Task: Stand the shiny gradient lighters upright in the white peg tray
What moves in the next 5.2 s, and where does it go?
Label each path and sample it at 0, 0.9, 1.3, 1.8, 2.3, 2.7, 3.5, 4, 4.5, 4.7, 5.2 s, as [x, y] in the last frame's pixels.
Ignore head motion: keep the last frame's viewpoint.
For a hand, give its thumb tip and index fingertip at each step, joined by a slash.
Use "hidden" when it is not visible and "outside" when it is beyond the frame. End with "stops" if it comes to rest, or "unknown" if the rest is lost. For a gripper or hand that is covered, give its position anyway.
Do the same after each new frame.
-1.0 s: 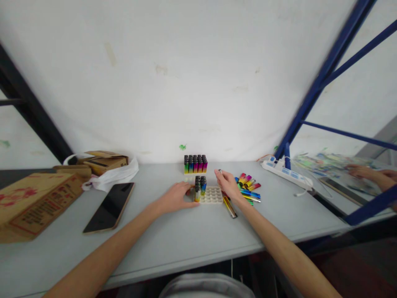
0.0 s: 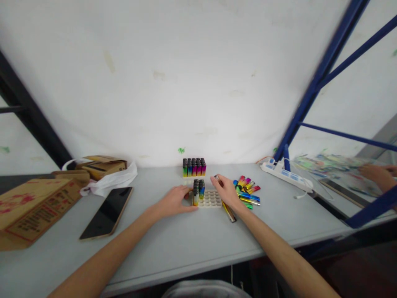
silver-gold gradient lighter: [218, 180] [202, 195] [202, 196] [202, 196] [202, 196] [202, 196] [202, 196] [202, 196] hidden hidden hidden
blue-gold gradient lighter: hidden hidden hidden [232, 182] [224, 180] [222, 178] [221, 184] [214, 183] [204, 196] [203, 198] [200, 200]
right hand: [211, 178]/[217, 188] [199, 199]/[208, 201] [235, 182]/[228, 179] [232, 183]/[229, 182] [219, 176]/[222, 180] [220, 173]/[219, 180] [218, 175]/[221, 188] [212, 178]/[211, 181] [200, 199]/[208, 198] [201, 200]/[208, 200] [216, 195]/[221, 195]

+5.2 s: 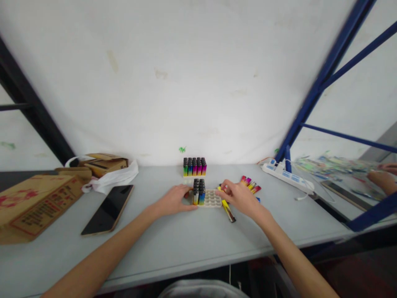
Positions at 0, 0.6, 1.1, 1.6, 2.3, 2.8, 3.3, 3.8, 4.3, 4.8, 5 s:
silver-gold gradient lighter: [228, 211] [229, 196] [214, 171] [217, 173] [216, 177] [212, 180] [206, 186] stops
red-gold gradient lighter: [224, 194] [224, 194] [224, 194] [224, 194] [224, 194] [224, 194] [224, 194] [224, 194] [224, 192] [223, 175] [214, 172]
right hand: [215, 194]/[221, 194] [235, 198]/[233, 196] [213, 165]/[209, 164] [211, 170]/[215, 181] [210, 176]/[216, 183] [208, 173]/[210, 182] [203, 183]/[209, 189] [219, 174]/[218, 178] [218, 191]/[219, 188] [218, 174]/[219, 179] [212, 172]/[210, 177]

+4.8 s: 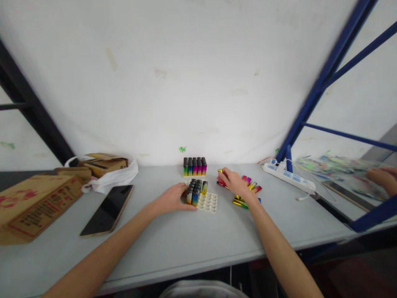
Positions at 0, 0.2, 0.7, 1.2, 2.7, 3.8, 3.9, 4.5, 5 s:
red-gold gradient lighter: [223, 175] [215, 172] [217, 174] [216, 176] [210, 183] [204, 189] stops
red-gold gradient lighter: [223, 185] hidden hidden hidden hidden hidden [224, 185] [219, 175] [217, 178]
right hand: [218, 174]/[220, 179] [213, 172]/[211, 177] [211, 171]/[215, 177] [214, 167]/[215, 180] [208, 176]/[209, 178] [212, 177]/[217, 186] [220, 175]/[222, 178] [214, 174]/[215, 171] [209, 172]/[213, 183]

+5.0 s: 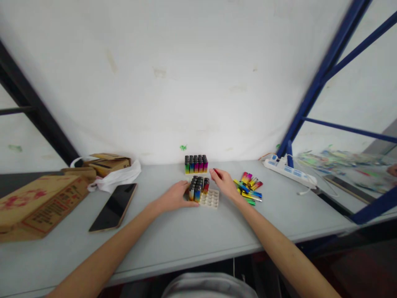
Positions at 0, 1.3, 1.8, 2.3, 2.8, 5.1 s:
red-gold gradient lighter: [217, 174] [220, 171] [209, 187] [205, 188] stops
right hand: [209, 169]/[214, 180] [213, 167]/[214, 174] [206, 179]/[208, 181] [201, 187]/[208, 184] [203, 187]/[207, 183] [217, 163]/[219, 176]

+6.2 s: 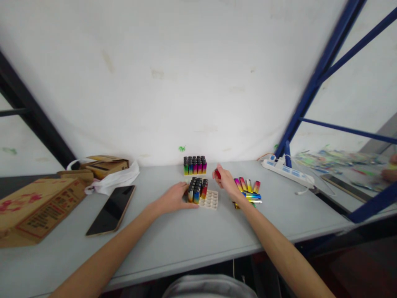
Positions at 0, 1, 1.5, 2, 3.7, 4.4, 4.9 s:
red-gold gradient lighter: [218, 175] [204, 193] stops
right hand: [216, 164]/[214, 177] [201, 192]/[208, 188] [201, 197]/[211, 194] [230, 178]/[232, 177] [212, 169]/[213, 175] [212, 174]/[218, 181] [212, 170]/[211, 175]

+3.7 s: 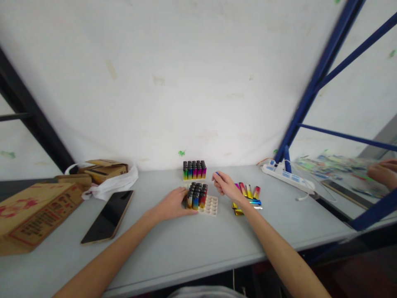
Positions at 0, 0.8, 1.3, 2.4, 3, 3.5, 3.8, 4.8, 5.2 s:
blue-gold gradient lighter: [218, 177] [220, 181] [217, 180] [203, 199] [201, 203] stops
green-gold gradient lighter: hidden hidden hidden hidden [232, 191] [220, 177] [217, 179] [219, 181] [213, 185]
right hand: [212, 174]/[213, 181] [212, 179]/[218, 186] [212, 175]/[211, 180] [203, 193]/[213, 199] [228, 199]/[229, 190] [213, 178]/[215, 180] [210, 176]/[213, 184] [212, 178]/[217, 187] [210, 179]/[216, 187]

